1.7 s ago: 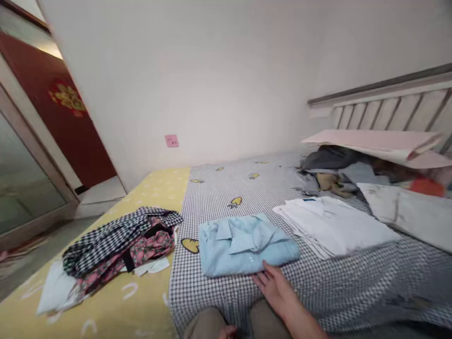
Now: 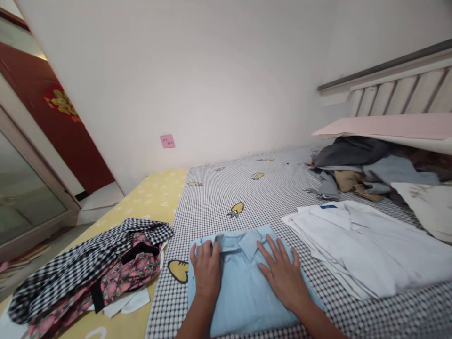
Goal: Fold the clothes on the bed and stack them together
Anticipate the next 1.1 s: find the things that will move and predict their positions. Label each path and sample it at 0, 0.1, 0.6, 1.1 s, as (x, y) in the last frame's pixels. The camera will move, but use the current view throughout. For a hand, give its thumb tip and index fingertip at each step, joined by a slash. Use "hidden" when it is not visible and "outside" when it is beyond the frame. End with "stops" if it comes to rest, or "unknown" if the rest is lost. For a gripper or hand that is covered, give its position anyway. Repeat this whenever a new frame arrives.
light blue collared shirt: (246, 282) (245, 283) (241, 277) (243, 273)
left hand: (213, 253)/(218, 244) (210, 257)/(216, 241) (215, 269)/(214, 255) unknown
right hand: (260, 264)/(256, 244) (259, 265)/(255, 247) (258, 262)/(253, 249) (298, 271)/(295, 262)

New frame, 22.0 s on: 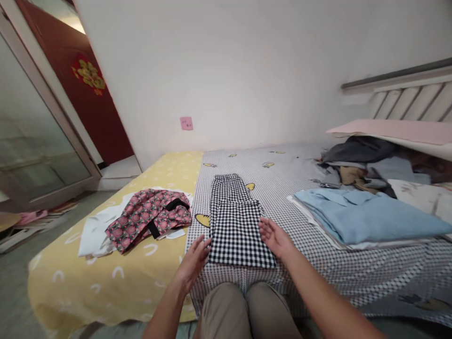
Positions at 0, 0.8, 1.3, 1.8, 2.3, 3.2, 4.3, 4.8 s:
black and white checked pants: (234, 224) (237, 228) (238, 231) (233, 223) (236, 226) (236, 217) (250, 287) (239, 246)
left hand: (202, 239)/(203, 235) (216, 258)/(208, 244) (203, 256)/(197, 247) (221, 218)/(221, 210) (210, 222)/(211, 216) (217, 254)/(226, 247) outside unknown
right hand: (265, 219)/(261, 220) (267, 242)/(268, 240) (275, 241)/(273, 229) (241, 215)/(240, 208) (258, 212)/(258, 202) (271, 247)/(261, 244) (326, 327)/(308, 295) (278, 268)/(267, 272)

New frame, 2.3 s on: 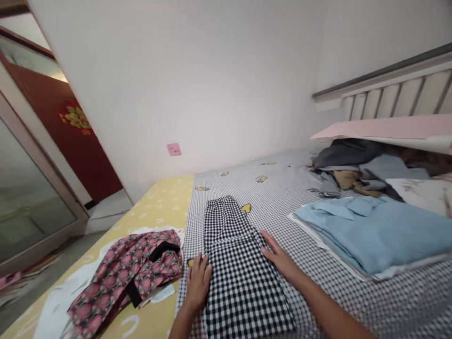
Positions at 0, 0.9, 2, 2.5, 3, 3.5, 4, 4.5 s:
black and white checked pants: (237, 268) (234, 259) outside (242, 309) (237, 273) (240, 270) (243, 264) (236, 265)
left hand: (207, 267)/(207, 257) (217, 322)/(229, 306) outside unknown
right hand: (260, 246)/(258, 232) (283, 299)/(270, 295) outside outside (247, 237)/(251, 237) (246, 235)/(248, 227) (255, 230)/(254, 213) (219, 244)/(217, 234)

